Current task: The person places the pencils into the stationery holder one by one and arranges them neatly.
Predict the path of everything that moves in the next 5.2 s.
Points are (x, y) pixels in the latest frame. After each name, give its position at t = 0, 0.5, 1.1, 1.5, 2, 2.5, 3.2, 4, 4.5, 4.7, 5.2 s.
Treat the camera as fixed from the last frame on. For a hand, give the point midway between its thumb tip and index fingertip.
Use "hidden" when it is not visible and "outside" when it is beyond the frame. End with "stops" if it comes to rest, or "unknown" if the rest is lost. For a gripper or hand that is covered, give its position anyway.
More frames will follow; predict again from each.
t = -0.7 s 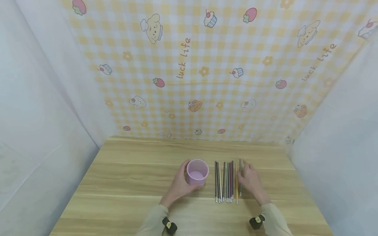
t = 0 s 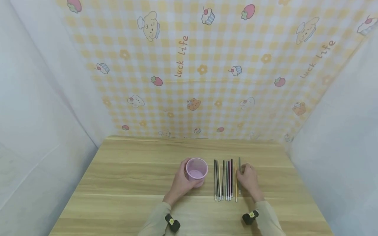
green pencil: (240, 175) (240, 175) (241, 175) (242, 174) (246, 169) (242, 161) (225, 142) (202, 146) (196, 156) (195, 158) (194, 159)
right hand: (239, 170) (238, 171) (240, 171) (242, 170) (247, 163) (243, 155) (226, 140) (201, 144) (194, 154) (194, 156) (194, 158)

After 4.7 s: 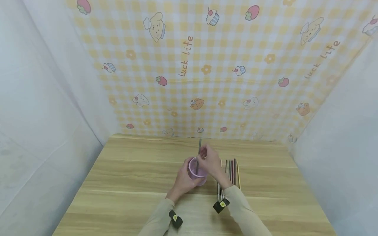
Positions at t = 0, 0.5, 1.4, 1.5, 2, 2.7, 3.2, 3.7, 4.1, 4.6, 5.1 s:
right hand: (197, 155) (197, 156) (198, 151) (200, 150) (217, 150) (238, 158) (241, 167) (240, 170) (237, 170) (237, 170) (240, 164)

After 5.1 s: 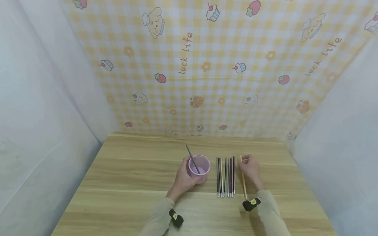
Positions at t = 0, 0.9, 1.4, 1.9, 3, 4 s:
yellow pencil: (243, 177) (240, 162) (230, 147) (213, 140) (201, 157) (204, 157)
right hand: (240, 162) (239, 144) (233, 132) (214, 127) (199, 147) (208, 147)

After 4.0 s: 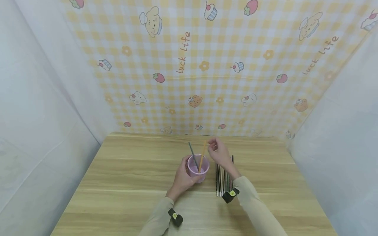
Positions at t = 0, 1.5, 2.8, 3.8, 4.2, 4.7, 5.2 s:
black striped pencil: (233, 174) (233, 174) (238, 175) (241, 174) (239, 166) (234, 156) (227, 144)
right hand: (207, 146) (233, 156) (234, 164) (237, 159) (238, 150) (237, 142) (230, 133)

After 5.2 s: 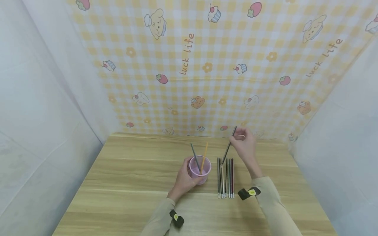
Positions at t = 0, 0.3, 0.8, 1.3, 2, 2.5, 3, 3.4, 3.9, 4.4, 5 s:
black striped pencil: (229, 146) (221, 142) (209, 152) (207, 158) stops
right hand: (232, 135) (224, 133) (211, 142) (207, 149) (213, 150) (225, 151) (232, 156) (235, 160) (234, 165) stops

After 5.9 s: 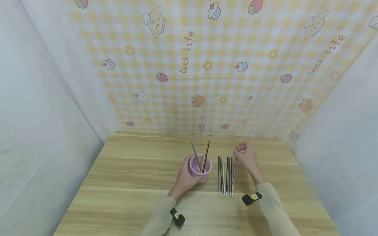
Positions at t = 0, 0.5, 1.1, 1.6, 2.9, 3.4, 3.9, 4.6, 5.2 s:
red striped pencil: (235, 166) (231, 156) (223, 143) (213, 148) (208, 157) stops
right hand: (235, 149) (233, 142) (227, 131) (215, 136) (214, 150) (225, 150) (231, 156) (232, 164) (233, 165)

